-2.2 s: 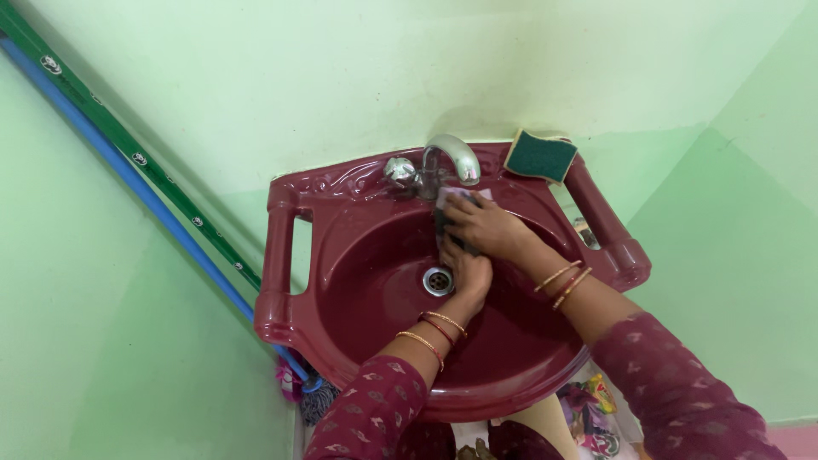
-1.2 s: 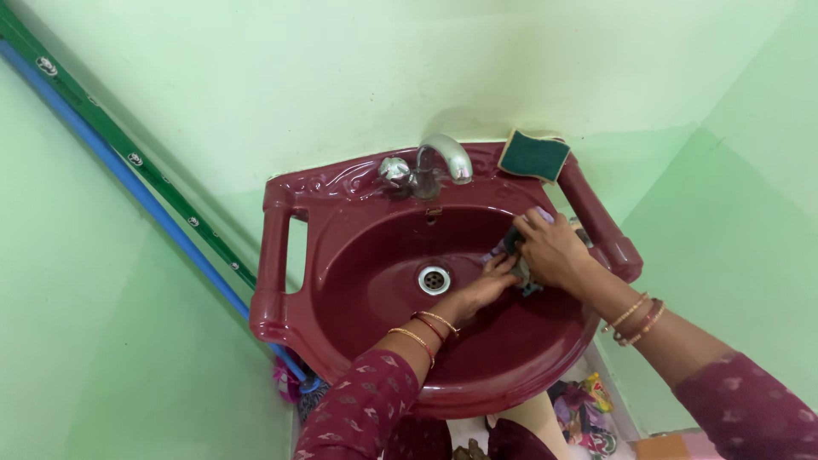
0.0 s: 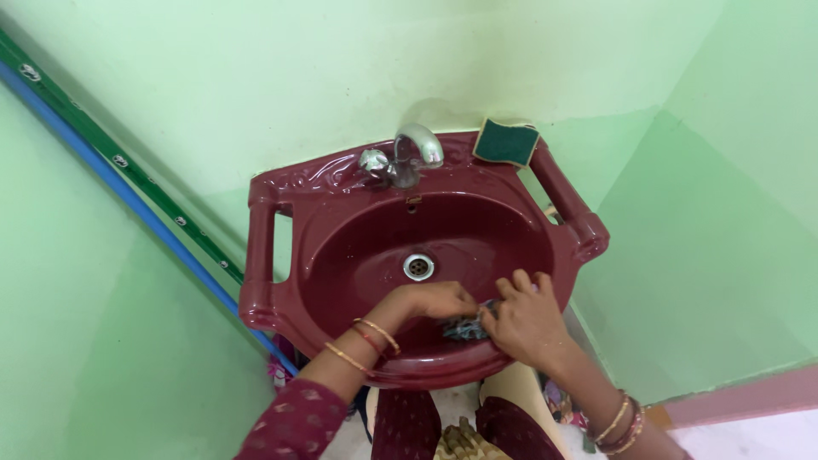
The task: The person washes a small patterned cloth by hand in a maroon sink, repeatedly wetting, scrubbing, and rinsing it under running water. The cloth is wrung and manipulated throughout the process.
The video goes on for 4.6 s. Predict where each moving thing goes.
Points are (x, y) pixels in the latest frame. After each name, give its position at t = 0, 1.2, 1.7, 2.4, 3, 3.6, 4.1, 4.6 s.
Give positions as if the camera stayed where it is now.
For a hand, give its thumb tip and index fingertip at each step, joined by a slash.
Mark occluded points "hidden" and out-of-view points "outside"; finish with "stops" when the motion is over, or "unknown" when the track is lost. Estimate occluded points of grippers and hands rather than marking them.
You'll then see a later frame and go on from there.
small patterned cloth: (478, 321) (462, 341) (396, 351) (347, 318) (340, 274) (360, 255) (339, 277) (341, 326)
left hand: (476, 311)/(471, 319) (458, 333)/(442, 348) (389, 344)/(371, 354) (335, 325)/(330, 323) (341, 297)/(338, 272) (354, 283)/(360, 255) (337, 296)/(331, 290) (344, 320)/(318, 326)
right hand: (481, 312)/(502, 313) (466, 333)/(484, 339) (402, 347)/(404, 347) (366, 343)/(347, 320) (350, 310)/(336, 282) (357, 298)/(360, 261) (355, 310)/(340, 284) (351, 336)/(333, 316)

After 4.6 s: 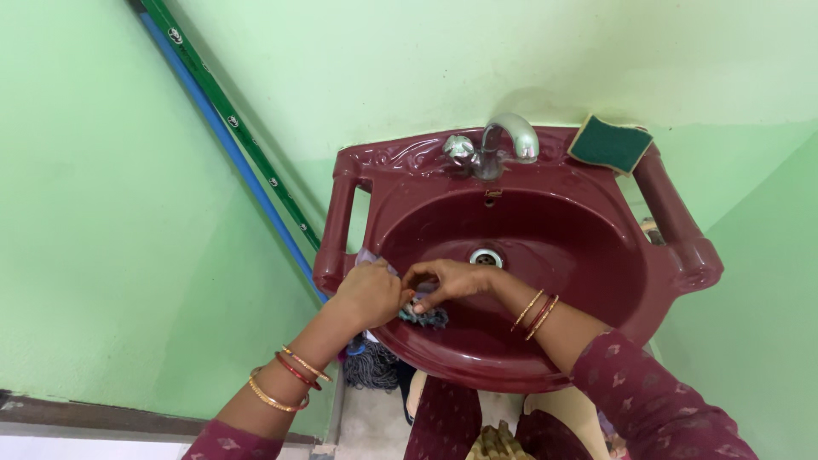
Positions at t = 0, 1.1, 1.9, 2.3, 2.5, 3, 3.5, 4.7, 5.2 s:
small patterned cloth: (409, 302) (496, 333) (490, 338) (515, 340) (551, 330) (621, 282) (607, 240) (498, 209) (530, 216)
left hand: (413, 297)/(387, 297) (487, 339)/(487, 324) (476, 340)/(482, 331) (508, 342)/(510, 335) (547, 336)/(542, 322) (605, 306)/(599, 288) (626, 279)/(598, 243) (552, 212)/(503, 215) (582, 242)/(551, 220)
right hand: (418, 313)/(402, 290) (514, 333)/(508, 325) (493, 346)/(503, 346) (525, 344)/(538, 344) (563, 332)/(566, 324) (624, 293)/(613, 272) (628, 252)/(599, 241) (523, 226)/(500, 223) (546, 236)/(530, 225)

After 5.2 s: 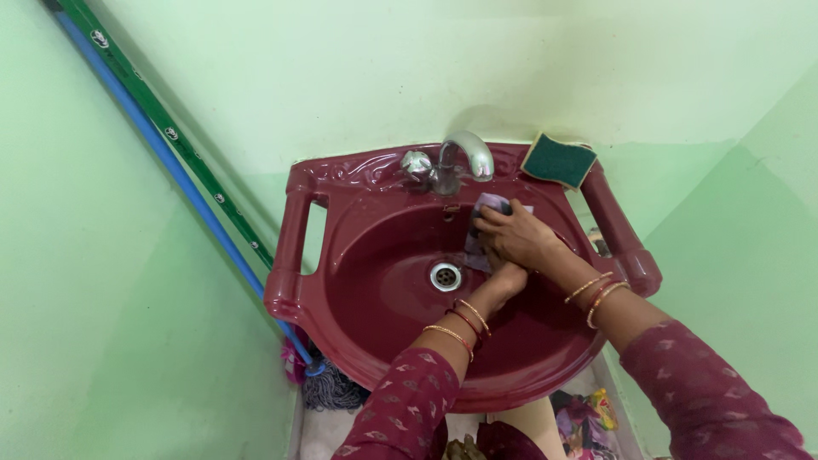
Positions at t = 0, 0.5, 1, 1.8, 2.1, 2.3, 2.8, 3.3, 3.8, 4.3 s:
small patterned cloth: (483, 230) (518, 248) (537, 265) (529, 321) (503, 335) (491, 340) (452, 341) (412, 316) (394, 288) (396, 268)
left hand: (533, 254)/(503, 233) (551, 294)/(553, 294) (552, 303)/(542, 255) (531, 330)/(531, 316) (506, 342)/(500, 331) (488, 348)/(485, 338) (462, 362)/(447, 355) (412, 340)/(399, 337) (396, 330)/(393, 296) (397, 313)/(390, 277)
right hand: (499, 250)/(483, 239) (536, 266)/(537, 260) (548, 284)/(551, 266) (543, 319)/(554, 311) (520, 333)/(528, 325) (513, 342)/(506, 334) (467, 355)/(450, 343) (428, 349)/(403, 320) (412, 328)/(387, 295) (422, 302)/(392, 277)

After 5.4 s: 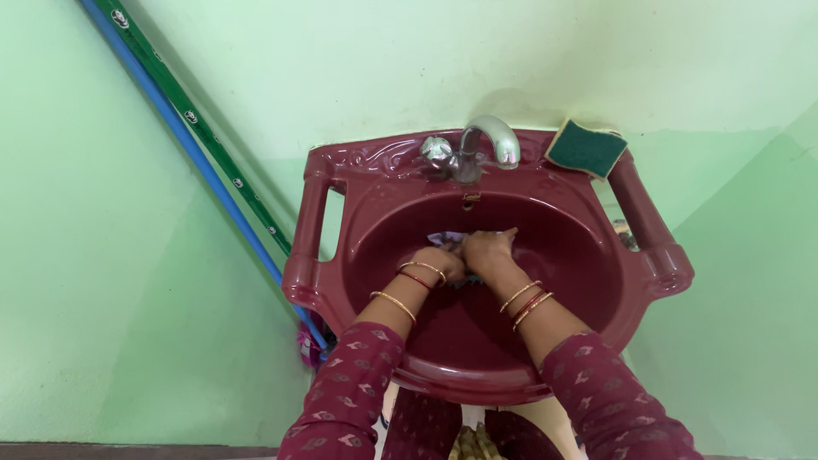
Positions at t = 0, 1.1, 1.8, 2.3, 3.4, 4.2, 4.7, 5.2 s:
small patterned cloth: (456, 249) (509, 299) (467, 329) (441, 309) (456, 247) (484, 250) (494, 260) (502, 291)
left hand: (465, 274)/(467, 244) (504, 296)/(505, 291) (452, 334)/(437, 323) (425, 310)/(423, 299) (456, 269)/(456, 255) (503, 289)/(495, 260) (493, 302)/(502, 262) (497, 326)/(502, 279)
right hand: (467, 252)/(474, 245) (526, 303)/(529, 290) (489, 341)/(465, 321) (460, 321)/(434, 303) (468, 261)/(460, 249) (497, 270)/(493, 255) (523, 300)/(506, 269) (527, 326)/(523, 305)

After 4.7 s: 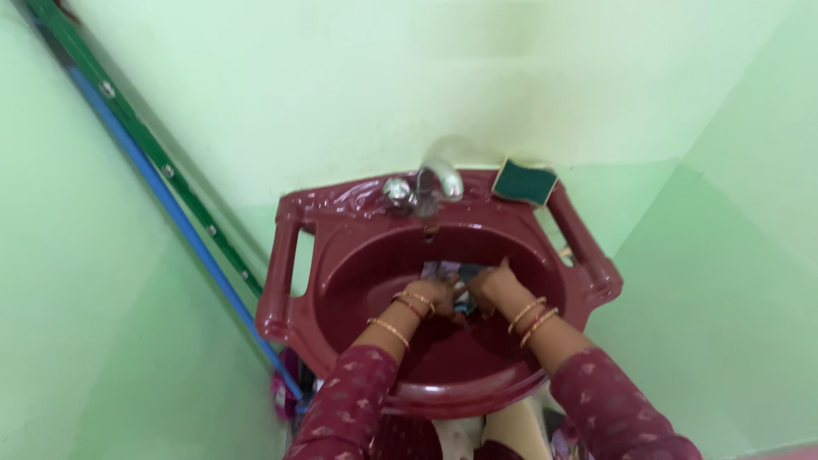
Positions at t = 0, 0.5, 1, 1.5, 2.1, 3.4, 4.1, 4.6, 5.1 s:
small patterned cloth: (459, 285) (468, 312) (470, 340) (457, 353) (395, 362) (340, 311) (379, 350) (375, 344) (328, 335)
left hand: (462, 324)/(467, 286) (467, 345)/(467, 302) (466, 354)/(466, 346) (454, 359)/(441, 359) (394, 380)/(390, 355) (321, 330)/(319, 303) (370, 386)/(365, 353) (352, 374)/(358, 349) (312, 353)/(315, 334)
right hand: (489, 319)/(470, 293) (495, 343)/(489, 324) (493, 348)/(484, 341) (477, 356)/(467, 346) (406, 385)/(403, 354) (337, 359)/(331, 316) (395, 407)/(376, 363) (369, 386)/(366, 359) (317, 372)/(315, 337)

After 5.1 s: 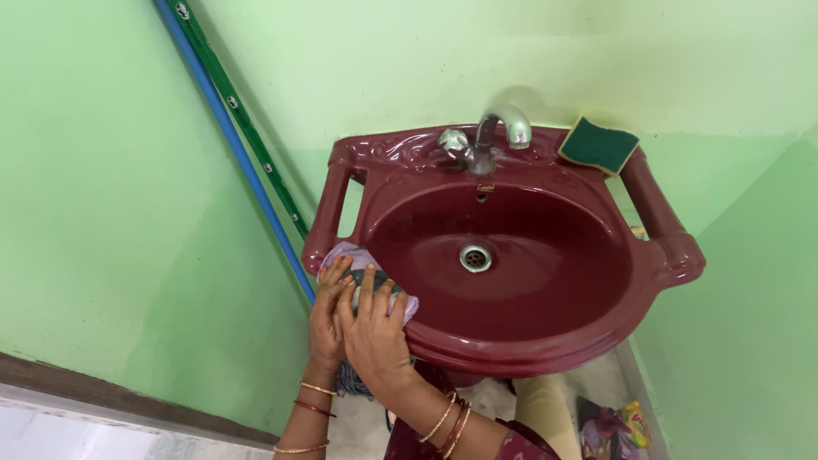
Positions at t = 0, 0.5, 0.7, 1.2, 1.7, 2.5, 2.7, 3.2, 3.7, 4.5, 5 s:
small patterned cloth: (367, 281) (392, 292) (415, 306) (462, 326) (389, 296) (419, 311) (449, 320) (528, 337) (534, 337) (627, 298) (635, 261)
left hand: (349, 295)/(354, 278) (369, 313)/(377, 291) (399, 333)/(403, 307) (447, 349)/(449, 325) (360, 304)/(371, 288) (398, 326)/(406, 294) (435, 345)/(435, 310) (533, 366)/(519, 326) (532, 363)/(524, 330) (624, 351)/(631, 304) (655, 305)/(639, 259)
right hand: (352, 315)/(354, 281) (384, 327)/(383, 297) (425, 344)/(411, 313) (458, 361)/(460, 328) (381, 331)/(375, 295) (412, 345)/(416, 305) (447, 358)/(449, 316) (538, 366)/(535, 326) (546, 341)/(539, 316) (654, 304)/(623, 281) (651, 252)/(629, 234)

